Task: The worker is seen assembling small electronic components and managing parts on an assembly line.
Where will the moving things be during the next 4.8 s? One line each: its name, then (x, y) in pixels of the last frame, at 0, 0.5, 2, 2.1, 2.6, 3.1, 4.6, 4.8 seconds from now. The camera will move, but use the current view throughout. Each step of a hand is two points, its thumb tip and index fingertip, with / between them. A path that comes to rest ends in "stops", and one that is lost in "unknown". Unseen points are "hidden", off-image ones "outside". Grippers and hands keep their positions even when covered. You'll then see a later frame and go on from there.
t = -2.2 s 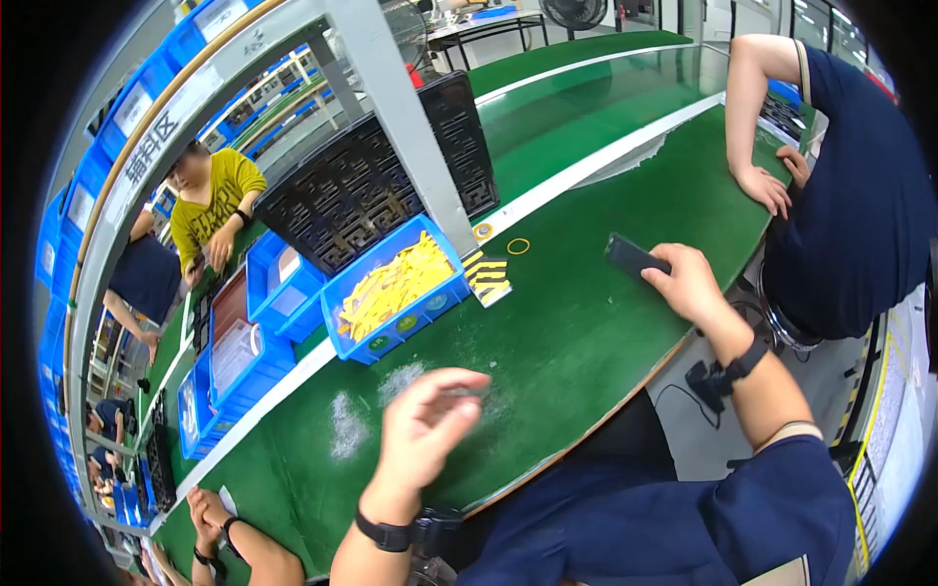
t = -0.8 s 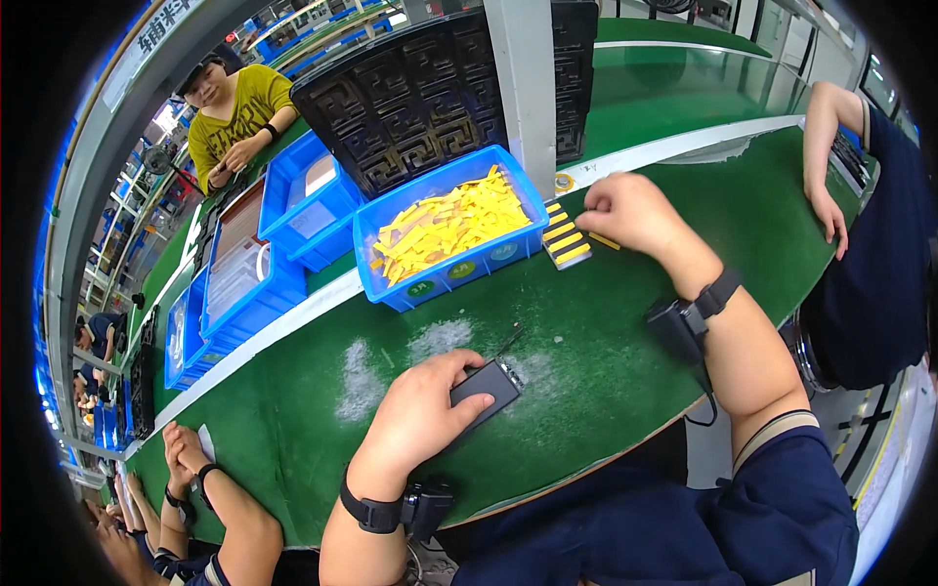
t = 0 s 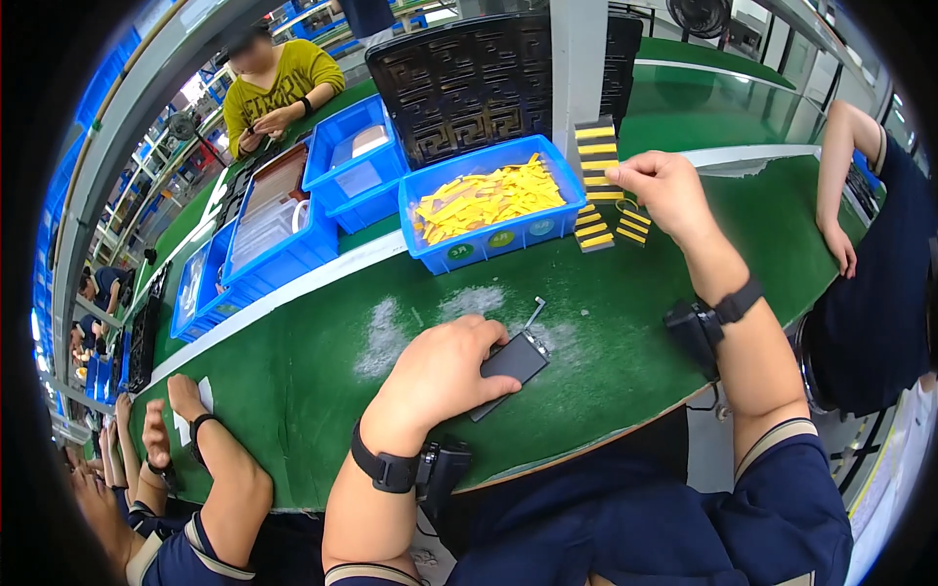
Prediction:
black phone battery with flex cable: (506, 374) (496, 379) (482, 340) (483, 341) (483, 340) hidden (479, 329) (478, 328)
long yellow-and-black striped adhesive sheet: (598, 161) (497, 244) (522, 274) (522, 275) (524, 284) (523, 283) (525, 303) (512, 291)
left hand: (509, 380)/(498, 344) (466, 294)/(455, 267) (486, 309)/(483, 291) stops
right hand: (612, 172)/(617, 178) (499, 260)/(506, 267) (509, 282)/(502, 266) (506, 288)/(502, 271) (507, 288)/(502, 273) (507, 287)/(501, 273) (512, 300)/(510, 287) (510, 307)/(509, 286)

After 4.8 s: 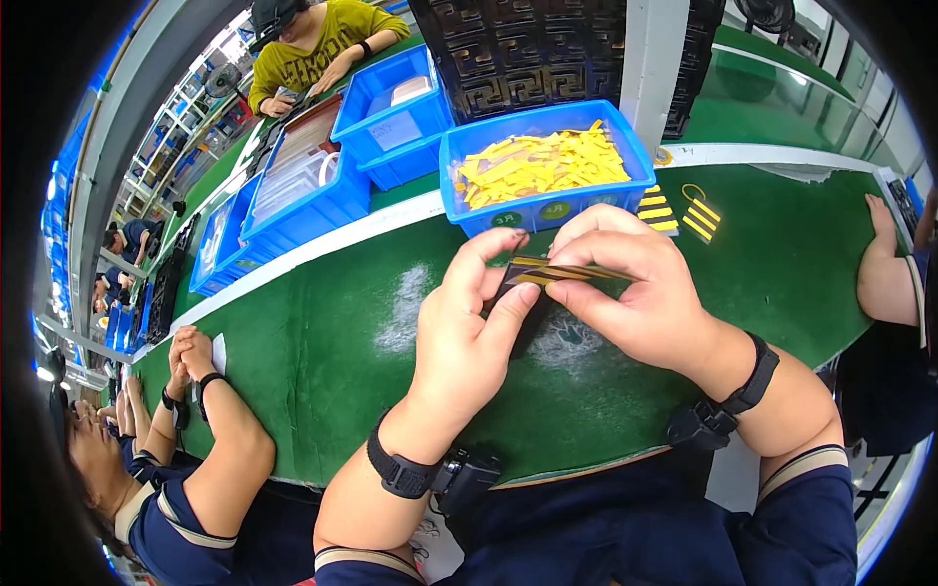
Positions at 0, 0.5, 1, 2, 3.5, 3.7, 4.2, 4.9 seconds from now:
black phone battery with flex cable: (525, 312) (538, 332) (522, 299) (370, 311) (411, 266) (443, 278) (507, 319) (528, 340)
long yellow-and-black striped adhesive sheet: (569, 272) (568, 307) (558, 263) (595, 231) (714, 32) (713, 25) stops
left hand: (530, 286)/(517, 245) (536, 293)/(540, 256) (515, 279)/(503, 249) (511, 284)/(511, 267) (419, 245)/(415, 228) (453, 255)/(450, 238) (526, 298)/(522, 274) (548, 312)/(545, 295)
right hand: (564, 291)/(567, 267) (578, 283)/(568, 259) (564, 289)/(578, 271) (563, 249)/(560, 228) (680, 31)/(686, 36) (684, 36)/(688, 55) (561, 273)/(552, 263) (567, 284)/(570, 282)

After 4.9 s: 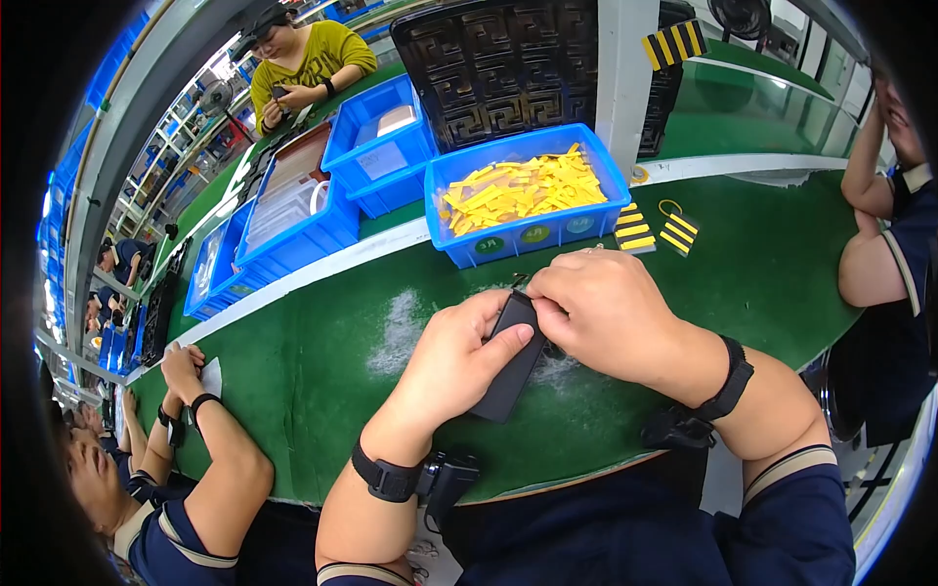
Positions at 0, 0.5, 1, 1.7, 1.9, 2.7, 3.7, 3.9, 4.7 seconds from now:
black phone battery with flex cable: (509, 359) (508, 361) (513, 369) (527, 381) (528, 384) (511, 350) (511, 337) (509, 341) (506, 331)
left hand: (529, 332)/(525, 316) (524, 333)/(528, 322) (532, 343)/(534, 340) (499, 305)/(530, 346) (499, 304)/(533, 347) (519, 325)/(521, 313) (519, 333)/(514, 312) (523, 335)/(517, 313) (494, 312)/(493, 306)
right hand: (545, 304)/(548, 302) (536, 273)/(538, 261) (530, 284)/(536, 274) (523, 327)/(534, 317) (525, 332)/(536, 322) (547, 303)/(542, 292) (551, 304)/(543, 297) (550, 309)/(548, 299) (527, 314)/(524, 300)

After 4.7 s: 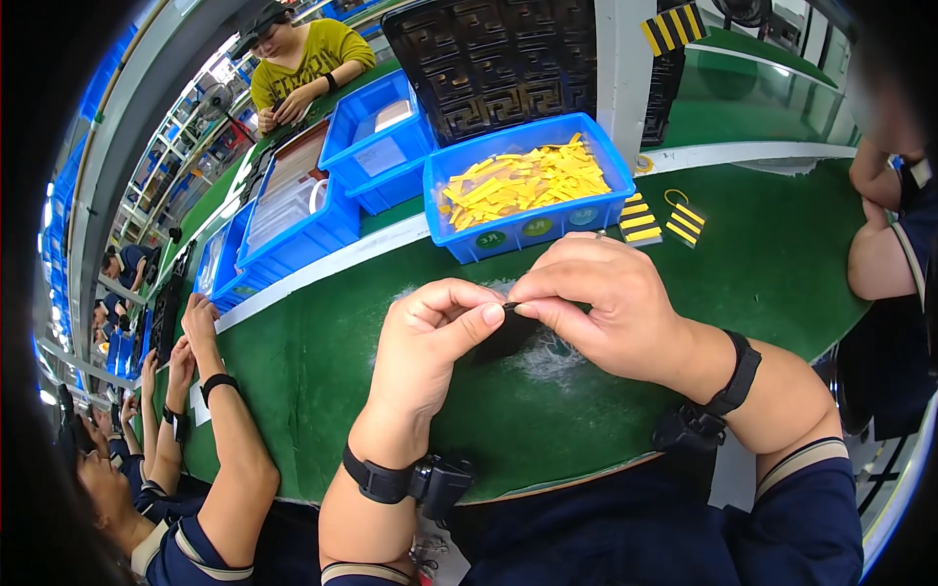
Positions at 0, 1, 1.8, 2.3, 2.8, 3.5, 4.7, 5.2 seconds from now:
black phone battery with flex cable: (507, 328) (517, 298) (501, 311) (497, 297) (489, 303) (511, 315) (343, 324) (343, 324)
left hand: (497, 308)/(496, 301) (503, 308)/(516, 261) (481, 326)/(517, 297) (477, 310)/(487, 276) (490, 311)/(480, 264) (480, 324)/(513, 300) (467, 284)/(460, 273) (530, 325)/(526, 315)
right hand: (531, 309)/(527, 295) (544, 276)/(545, 261) (564, 313)/(556, 293) (555, 290)/(542, 269) (558, 291)/(558, 274) (557, 318)/(552, 299) (537, 376)/(540, 365) (534, 457)/(536, 444)

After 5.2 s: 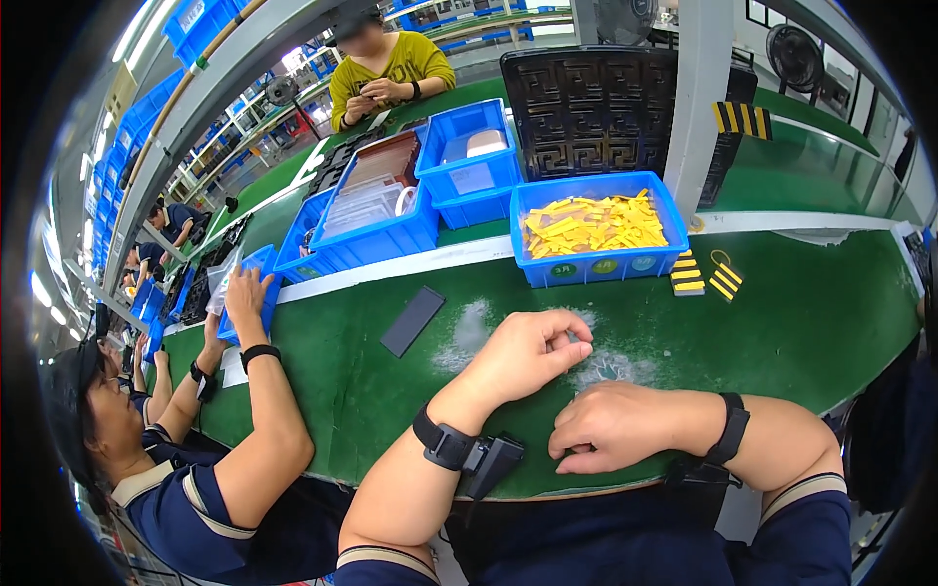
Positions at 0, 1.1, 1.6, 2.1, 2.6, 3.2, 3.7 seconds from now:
left hand: (585, 350)/(581, 341) (606, 428)/(622, 414) (621, 409)/(634, 401) (645, 435)/(664, 403) (654, 446)/(670, 399) (643, 457)/(669, 402) (647, 450)/(665, 412)
right hand: (569, 466)/(572, 456) (537, 506)/(538, 489) (552, 496)/(549, 484) (580, 505)/(595, 487) (606, 509)/(615, 491) (583, 500)/(598, 484) (576, 501)/(590, 489)

